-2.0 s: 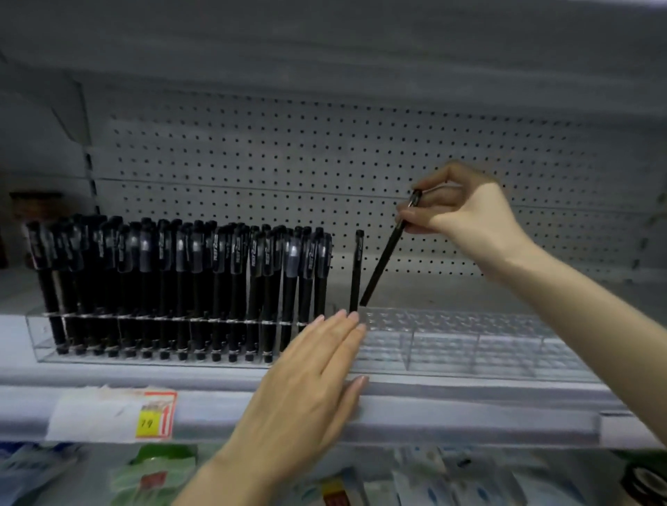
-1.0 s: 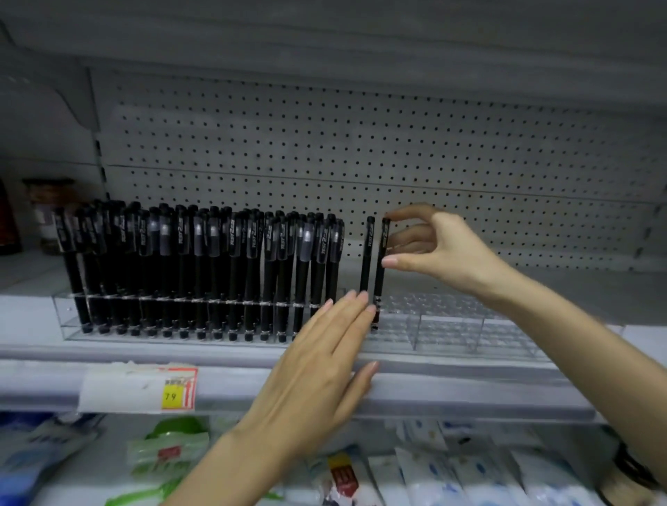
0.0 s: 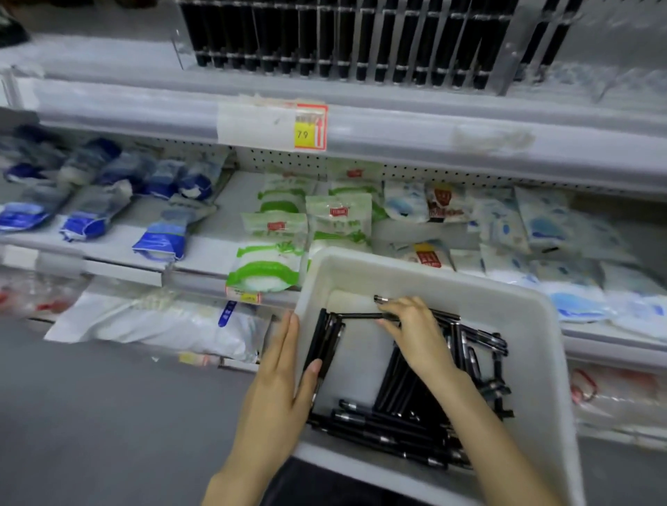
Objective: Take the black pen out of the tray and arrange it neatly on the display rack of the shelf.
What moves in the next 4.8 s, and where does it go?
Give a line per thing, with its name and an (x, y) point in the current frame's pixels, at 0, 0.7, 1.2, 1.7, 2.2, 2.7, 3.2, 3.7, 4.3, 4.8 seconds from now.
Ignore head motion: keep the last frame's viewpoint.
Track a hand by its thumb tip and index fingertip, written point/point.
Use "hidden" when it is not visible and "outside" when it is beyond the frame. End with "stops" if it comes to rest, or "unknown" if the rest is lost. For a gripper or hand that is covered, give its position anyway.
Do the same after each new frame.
black gel pen: (370, 315) (397, 320) outside outside outside outside outside stops
black gel pen: hidden hidden hidden hidden hidden hidden (351, 369) (351, 369) (351, 369) (338, 375)
left hand: (317, 362)/(295, 311) (344, 317)/(319, 251) (559, 82)/(563, 33) (559, 88)/(573, 27) (556, 87)/(570, 26) (561, 69)/outside (445, 201)/(452, 131) (318, 346)/(309, 301) (315, 351)/(303, 304) (316, 356)/(303, 304)
right hand: (377, 318)/(377, 300) (402, 316)/(401, 314) outside outside outside outside (559, 98)/(541, 41) (358, 348)/(361, 316) (345, 348)/(357, 316) (342, 357)/(354, 319)

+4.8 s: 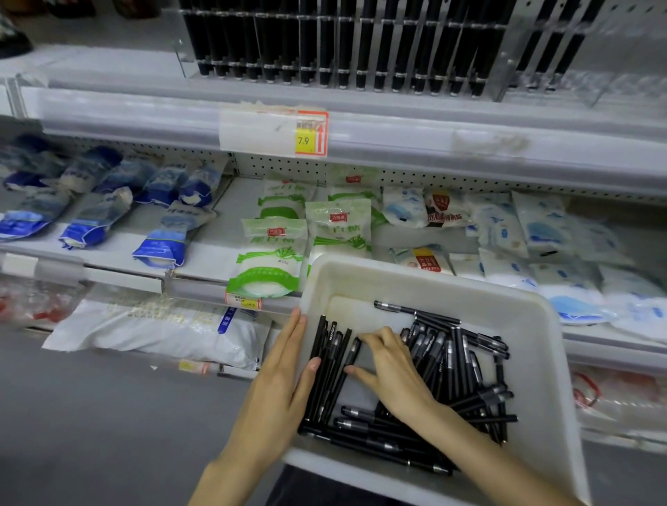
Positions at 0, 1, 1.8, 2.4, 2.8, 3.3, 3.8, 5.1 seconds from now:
black gel pen: (341, 380) outside outside (603, 10) (589, 14) stops
left hand: (319, 360)/(305, 309) (605, 99)/(585, 29) (610, 80)/(595, 18) (612, 78)/(597, 14) (598, 114)/(599, 25) (431, 349)/(414, 293) (393, 434)/(367, 388) (402, 392)/(366, 365)

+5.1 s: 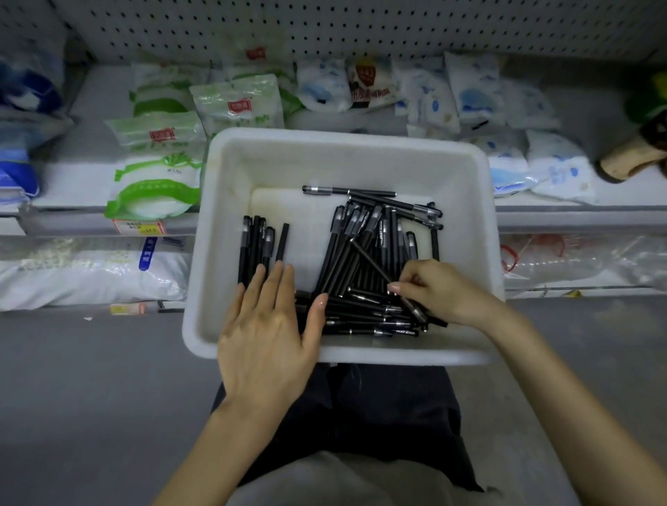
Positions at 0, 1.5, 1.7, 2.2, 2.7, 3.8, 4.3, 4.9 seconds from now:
black gel pen: (388, 280) outside outside outside outside outside stops
left hand: (317, 290)/(283, 270) outside outside outside outside outside outside (238, 263)/(197, 210)

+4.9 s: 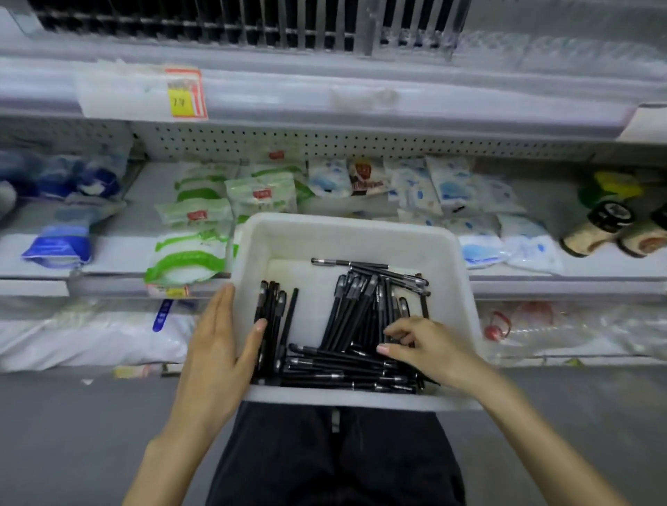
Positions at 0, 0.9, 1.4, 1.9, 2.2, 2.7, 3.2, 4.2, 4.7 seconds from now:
black gel pen: hidden (378, 345) (405, 272) (544, 7) outside outside outside stops
left hand: (260, 321)/(230, 278) (273, 318)/(259, 278) (416, 248)/(398, 272) (543, 49)/(525, 93) (469, 14)/outside (458, 36)/outside (456, 25)/outside (260, 321)/(239, 276) (257, 319)/(239, 278)
right hand: (374, 345)/(379, 329) (363, 338)/(374, 343) (421, 275)/(434, 264) outside outside outside outside (342, 299)/(347, 263) (329, 316)/(331, 284)

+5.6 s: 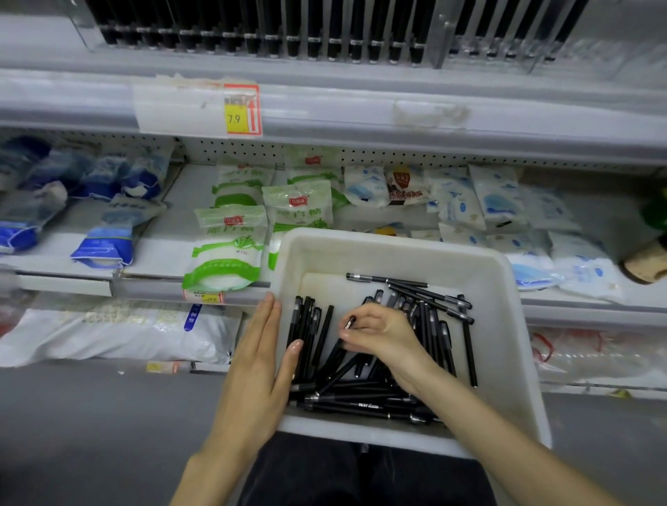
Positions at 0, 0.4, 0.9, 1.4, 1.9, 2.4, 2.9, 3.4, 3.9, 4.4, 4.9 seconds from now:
black gel pen: (339, 349) (505, 149) outside outside outside stops
black gel pen: hidden hidden hidden hidden hidden hidden (322, 359) (317, 349) (348, 304) outside outside
left hand: (299, 343)/(278, 295) (415, 211)/(397, 137) (572, 62)/(547, 4) (572, 62)/(545, 3) (613, 18)/outside (304, 334)/(284, 287) (294, 341)/(276, 290) (292, 341)/(274, 288) (336, 286)/(317, 218) (649, 56)/outside (616, 53)/(575, 6)
right hand: (340, 339)/(342, 326) (604, 81)/(660, 21) outside outside outside (368, 330)/(371, 301) (336, 341)/(339, 313) (316, 325)/(322, 313) (364, 273)/(371, 266) unknown

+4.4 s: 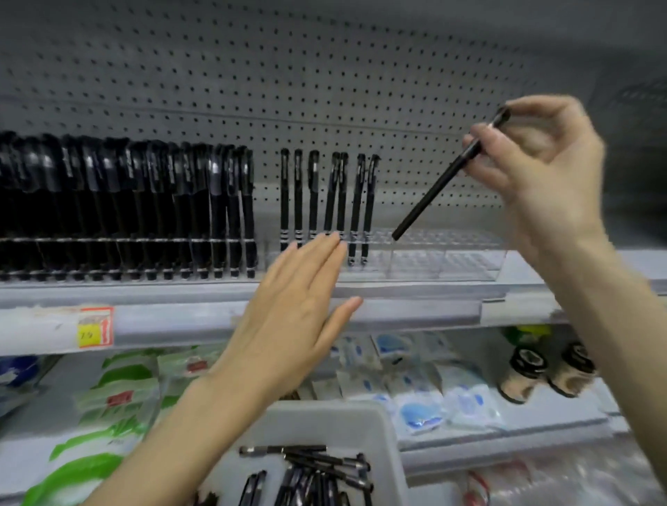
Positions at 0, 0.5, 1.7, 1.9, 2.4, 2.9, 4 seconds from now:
black gel pen: (450, 173) (410, 176) (387, 214) stops
black gel pen: hidden hidden outside outside outside outside (438, 169)
left hand: (358, 292)/(341, 244) (359, 279)/(343, 244) (256, 377)/(258, 326) outside/(175, 453) outside/(143, 493) outside/(140, 493) (369, 277)/(353, 244)
right hand: (480, 132)/(507, 108) (426, 139)/(446, 122) (278, 389)/(280, 339) outside/(237, 464) outside/(237, 463) outside/(214, 499) (460, 135)/(473, 112)

